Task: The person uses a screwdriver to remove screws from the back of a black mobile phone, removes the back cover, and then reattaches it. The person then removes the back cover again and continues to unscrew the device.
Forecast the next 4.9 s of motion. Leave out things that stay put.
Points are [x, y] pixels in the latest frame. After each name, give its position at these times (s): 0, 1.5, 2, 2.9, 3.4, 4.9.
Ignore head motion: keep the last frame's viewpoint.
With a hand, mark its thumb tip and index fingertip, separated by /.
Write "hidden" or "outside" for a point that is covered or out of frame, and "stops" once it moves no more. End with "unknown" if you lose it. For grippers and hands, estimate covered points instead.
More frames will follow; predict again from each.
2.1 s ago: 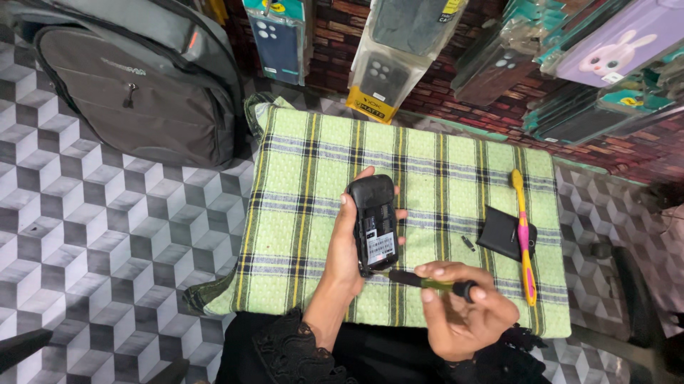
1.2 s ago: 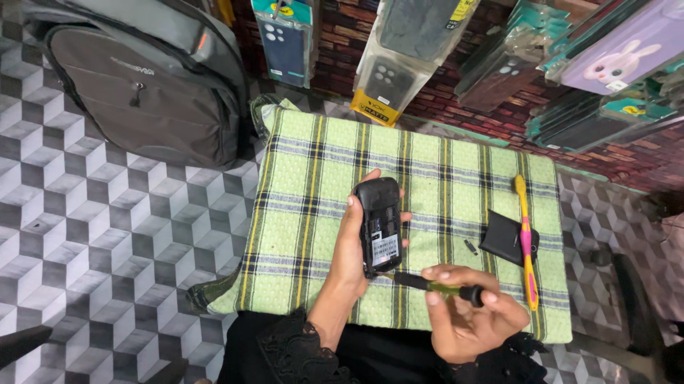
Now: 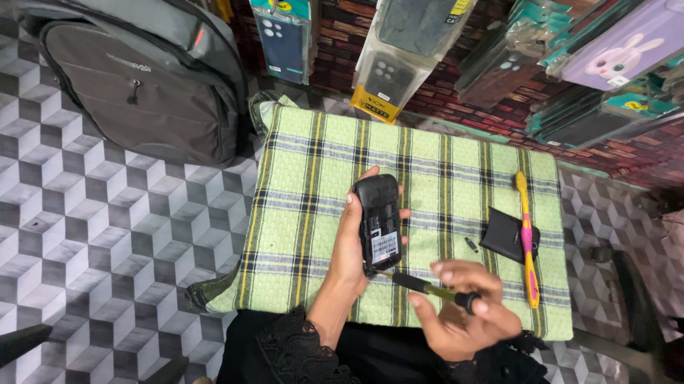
right hand: [413, 297]/[478, 295] [423, 292]/[480, 297] [428, 295]/[483, 298] [414, 298]/[468, 303] [415, 301]/[474, 310] [415, 302]/[472, 307]

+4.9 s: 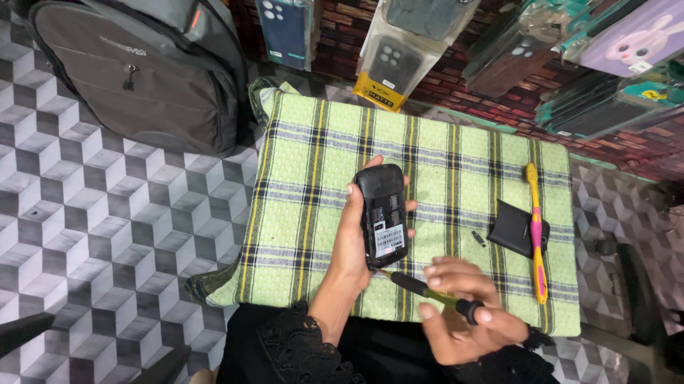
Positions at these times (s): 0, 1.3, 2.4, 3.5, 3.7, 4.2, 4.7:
black and yellow-green screwdriver: [430, 291] [436, 284] [431, 286] [433, 286] [433, 288] [431, 286] [447, 297]
right hand: [421, 299]/[482, 307] [430, 291]/[491, 295] [415, 300]/[479, 302] [429, 298]/[484, 303] [429, 294]/[491, 298] [409, 299]/[479, 298] [430, 305]/[507, 314]

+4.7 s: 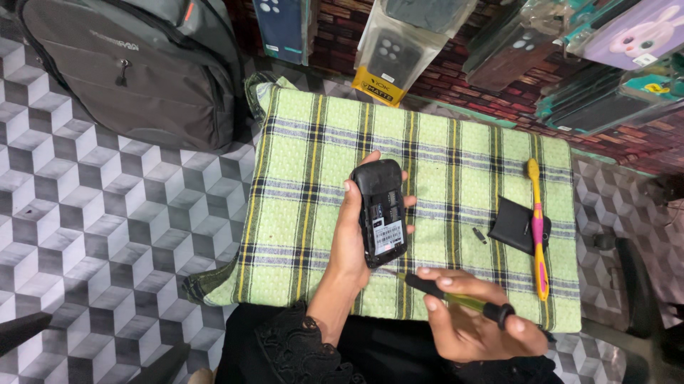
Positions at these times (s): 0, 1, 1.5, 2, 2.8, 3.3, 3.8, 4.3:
black and yellow-green screwdriver: [447, 294] [411, 280] [398, 267] [397, 265] [399, 284] [406, 282] [410, 280] [397, 281]
left hand: [343, 180]/[377, 153] [348, 183]/[373, 152] [375, 193]/[395, 160] [367, 187]/[388, 155] [351, 182]/[374, 152] [342, 182]/[368, 152] [343, 180]/[367, 151] [360, 182]/[384, 158]
right hand: [429, 303]/[507, 312] [380, 262]/[385, 250] [384, 264]/[388, 247] [387, 264]/[391, 247] [378, 261]/[386, 258] [385, 260]/[390, 251] [382, 261]/[385, 249] [381, 266]/[386, 256]

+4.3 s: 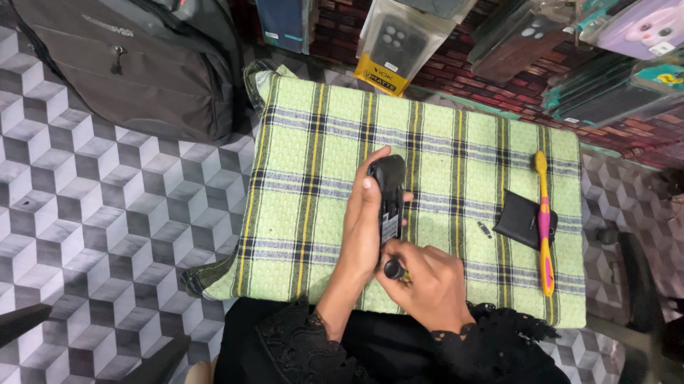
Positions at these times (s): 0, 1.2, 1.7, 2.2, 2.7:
black mobile phone: [389, 206] [385, 205] [378, 200] [391, 181] [340, 191]
black and yellow-green screwdriver: [401, 275] [433, 266] [415, 272] [471, 257] [468, 241]
left hand: [364, 174]/[388, 149] [348, 173]/[379, 147] [341, 176]/[366, 143] [421, 206]/[416, 158] [308, 175]/[327, 129]
right hand: [384, 260]/[389, 250] [401, 257]/[399, 238] [384, 260]/[387, 243] [439, 230]/[444, 223] [467, 219]/[491, 198]

